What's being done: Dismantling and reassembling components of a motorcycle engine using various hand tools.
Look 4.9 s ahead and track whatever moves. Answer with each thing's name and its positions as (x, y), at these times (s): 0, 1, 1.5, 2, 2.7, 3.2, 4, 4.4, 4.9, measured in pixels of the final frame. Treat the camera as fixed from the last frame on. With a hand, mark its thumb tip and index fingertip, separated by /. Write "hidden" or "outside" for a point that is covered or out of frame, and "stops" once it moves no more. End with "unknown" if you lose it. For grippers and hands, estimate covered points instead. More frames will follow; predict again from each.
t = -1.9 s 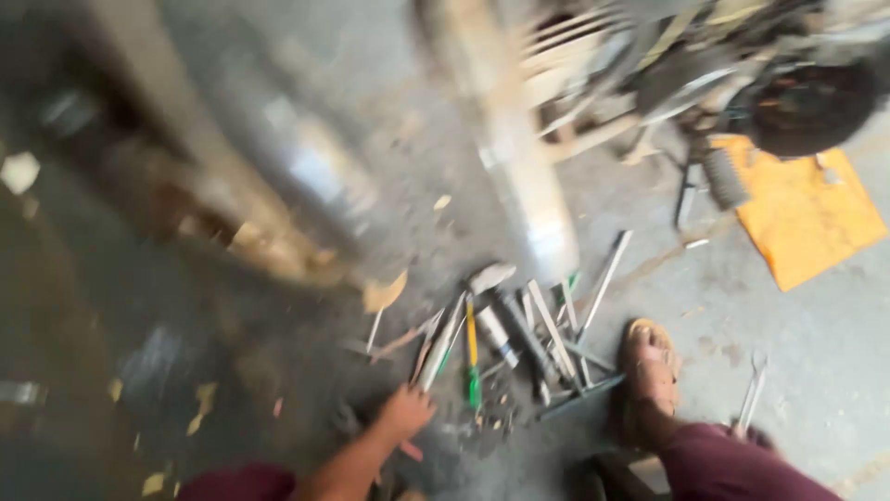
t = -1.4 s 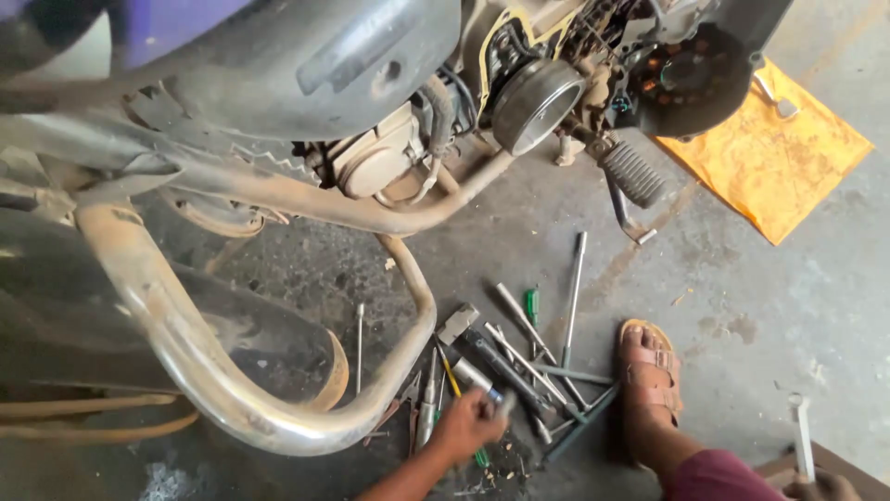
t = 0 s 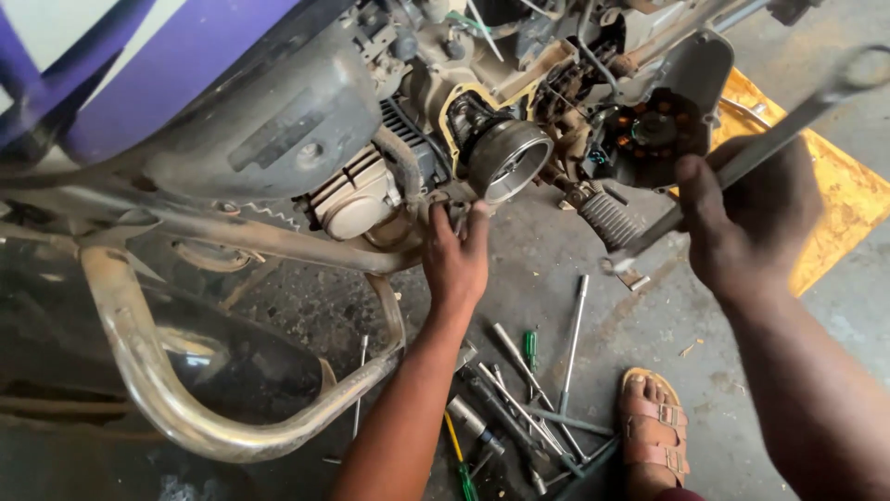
long ring spanner: (744, 161) (677, 227) (592, 420) (575, 367) stops
round metal flywheel: (508, 160) (508, 160) (508, 160) (496, 170) (488, 170) (486, 181) (490, 165) stops
small steel socket: (456, 209) (481, 221) (477, 224) (486, 221) (446, 236) (478, 224) (457, 211) stops
left hand: (482, 211)/(452, 204) (440, 184)/(493, 205) (460, 178)/(499, 193) (459, 190)/(500, 220) (445, 241)/(447, 242) (447, 191)/(487, 214) (450, 185)/(471, 211) (465, 218)/(449, 202) (475, 214)/(460, 206)
right hand: (668, 178)/(692, 172) (654, 216)/(674, 211) (568, 381)/(577, 367) (528, 170)/(523, 134) (516, 161)/(528, 119) (505, 176)/(502, 156) (514, 157)/(511, 133) stops

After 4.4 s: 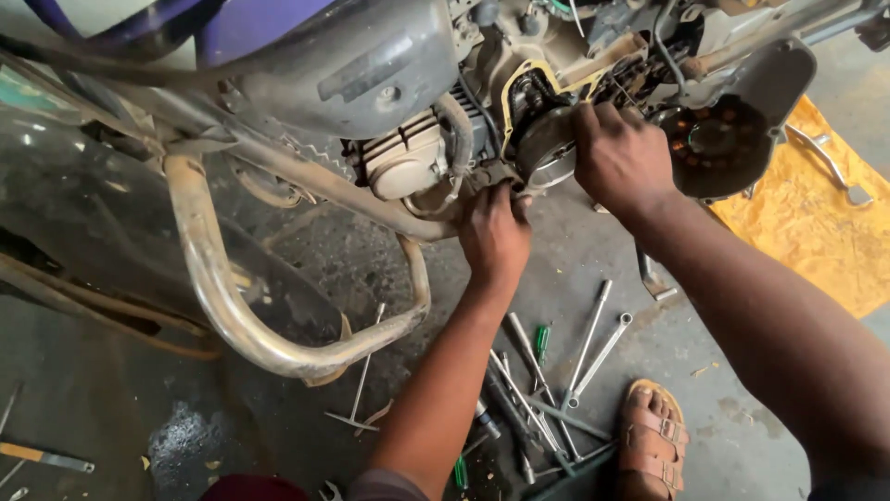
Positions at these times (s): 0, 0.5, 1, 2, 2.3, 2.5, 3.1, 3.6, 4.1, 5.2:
long ring spanner: (599, 359) (599, 359) (599, 359) (599, 359) (599, 359) (599, 359) (599, 359) (681, 311) (724, 84) (531, 97)
small steel socket: (517, 196) (515, 195) (511, 193) (504, 190) (502, 188) (501, 189) (502, 207) (509, 188) (505, 185) (499, 181)
left hand: (520, 200)/(508, 181) (532, 197)/(518, 187) (524, 157)/(544, 166) (524, 192)/(506, 178) (518, 191)/(502, 177) (519, 191)/(503, 178) (516, 213)/(498, 200) (524, 192)/(508, 176) (524, 188)/(503, 180) (537, 162)/(493, 158)
right hand: (585, 138)/(587, 121) (584, 140)/(590, 117) (557, 142)/(575, 139) (584, 141)/(597, 142) (577, 126)/(590, 144) (567, 129)/(576, 135) (610, 363)/(622, 357) (672, 316)/(676, 294) (742, 87)/(674, 80) (539, 112)/(532, 107)

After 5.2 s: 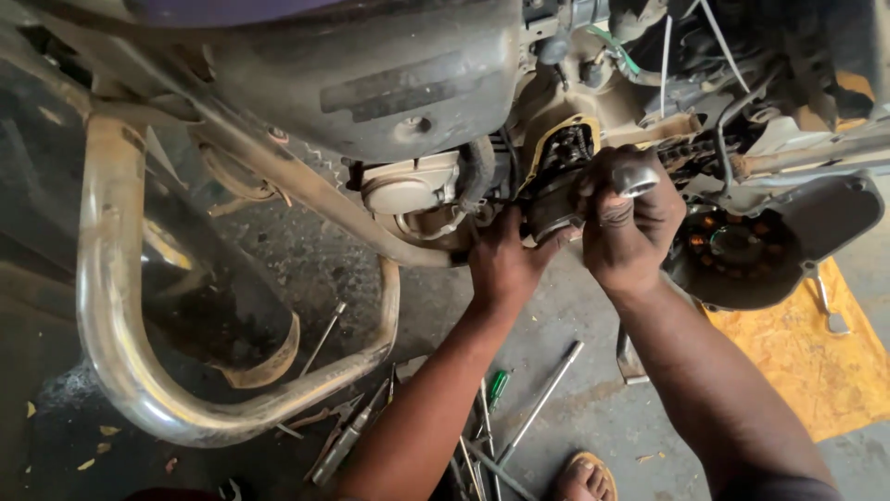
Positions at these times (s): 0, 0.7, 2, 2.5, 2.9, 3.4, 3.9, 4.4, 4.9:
long ring spanner: (619, 188) (636, 176) (621, 178) (605, 199) (608, 198) (600, 200) hidden hidden hidden
round metal flywheel: (559, 203) (591, 197) (604, 200) (596, 194) (605, 198) (596, 203) (607, 206) (619, 210) (619, 210)
left hand: (574, 230)/(526, 209) (599, 229)/(589, 191) (587, 219)/(586, 173) (586, 221)/(588, 175) (591, 229)/(594, 185) (587, 233)/(588, 189) (566, 212)/(565, 187) (86, 456)/(286, 346) (143, 435)/(298, 386)
right hand: (615, 201)/(601, 184) (624, 181)/(615, 157) (649, 109)/(580, 148) (706, 105)/(581, 171) (631, 128)/(571, 181) (627, 138)/(581, 189) (596, 119)/(577, 212) (540, 239)/(574, 270) (571, 226)/(628, 260)

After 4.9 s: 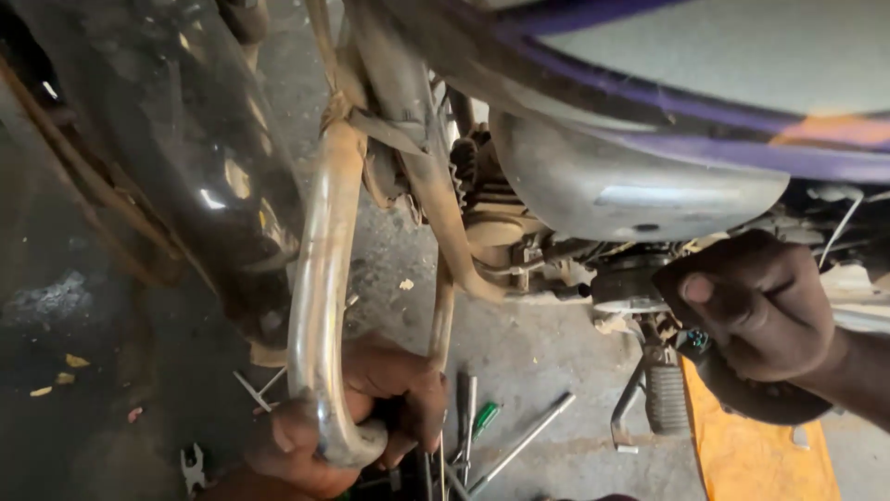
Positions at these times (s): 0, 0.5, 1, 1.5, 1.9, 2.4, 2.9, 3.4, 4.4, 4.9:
long ring spanner: hidden (601, 302) (654, 340) (665, 330) (706, 342) (727, 447) outside stops
small steel socket: (572, 291) (572, 291) (572, 291) (572, 291) (591, 287) (609, 284) (621, 281) (589, 324) (534, 398) hidden
left hand: (303, 400)/(437, 379) (452, 450)/(458, 440) (425, 407)/(425, 401) (440, 447)/(442, 434) (433, 413)/(439, 398) (450, 403)/(453, 365) (644, 320)/(640, 275) (631, 288)/(624, 268) (552, 405)/(537, 388) (668, 324)/(668, 312)
right hand: (708, 286)/(743, 329) (516, 404)/(534, 390) (521, 381)/(570, 349) (526, 356)/(573, 340) (586, 303)/(598, 289) (575, 366)/(584, 367) (712, 299)/(704, 304) (740, 299)/(737, 302) (710, 294)/(690, 293) (724, 318)/(730, 314)

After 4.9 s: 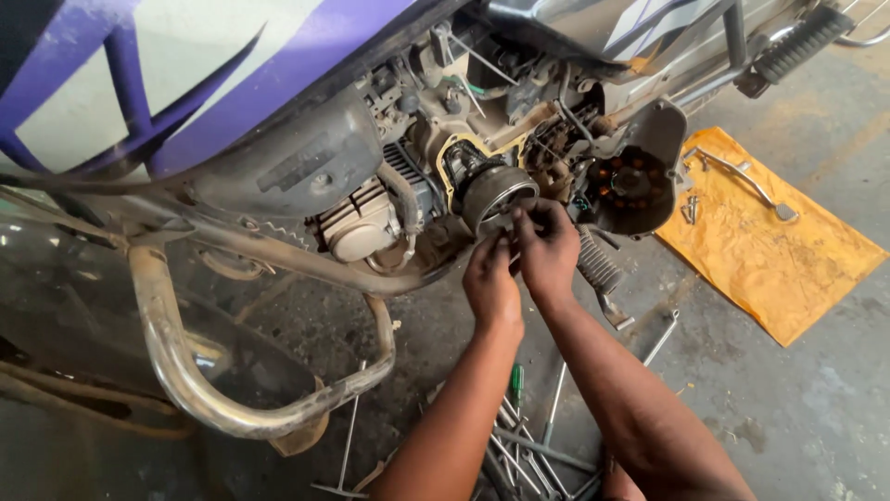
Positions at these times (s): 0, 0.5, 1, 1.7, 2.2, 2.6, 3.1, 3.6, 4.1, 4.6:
flywheel nut: (509, 237) (511, 229) (506, 282) (499, 301) (491, 315) (483, 323) (474, 330) (473, 343) (481, 359) hidden
left hand: (503, 242)/(505, 231) (490, 224)/(502, 209) (481, 256)/(495, 245) (476, 271)/(488, 272) (467, 285)/(481, 285) (461, 293)/(475, 293) (452, 299)/(466, 300) (453, 312)/(467, 313) (480, 339)/(482, 329) (598, 396)/(598, 355)
right hand: (517, 212)/(521, 206) (515, 221)/(516, 209) (497, 214)/(512, 205) (501, 214)/(530, 196) (491, 219)/(519, 199) (491, 228)/(510, 205) (496, 221)/(514, 201) (496, 223)/(512, 201) (558, 249)/(558, 239) (591, 386)/(569, 387)

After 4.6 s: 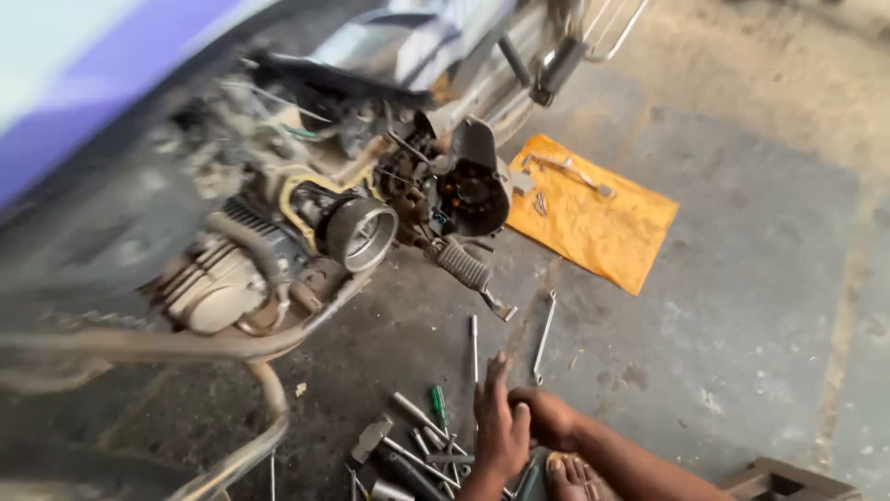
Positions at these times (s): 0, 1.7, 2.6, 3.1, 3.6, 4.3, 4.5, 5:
large silver socket with blue band: (391, 493) (391, 493) (375, 482) outside outside (427, 403) (437, 370) (439, 348)
sliding T-bar socket handle: hidden hidden (434, 482) (420, 481) (427, 487) (475, 403) (503, 402) (515, 383)
left hand: (516, 401)/(502, 361) outside (380, 465)/(369, 494) outside outside/(337, 478) (429, 394)/(430, 374) (431, 412)/(426, 406) (378, 453)/(425, 397)
right hand: (515, 386)/(498, 396) (519, 492)/(521, 479) (446, 454)/(442, 437) outside outside (455, 426)/(447, 408) (459, 401)/(460, 385) (456, 384)/(460, 368)

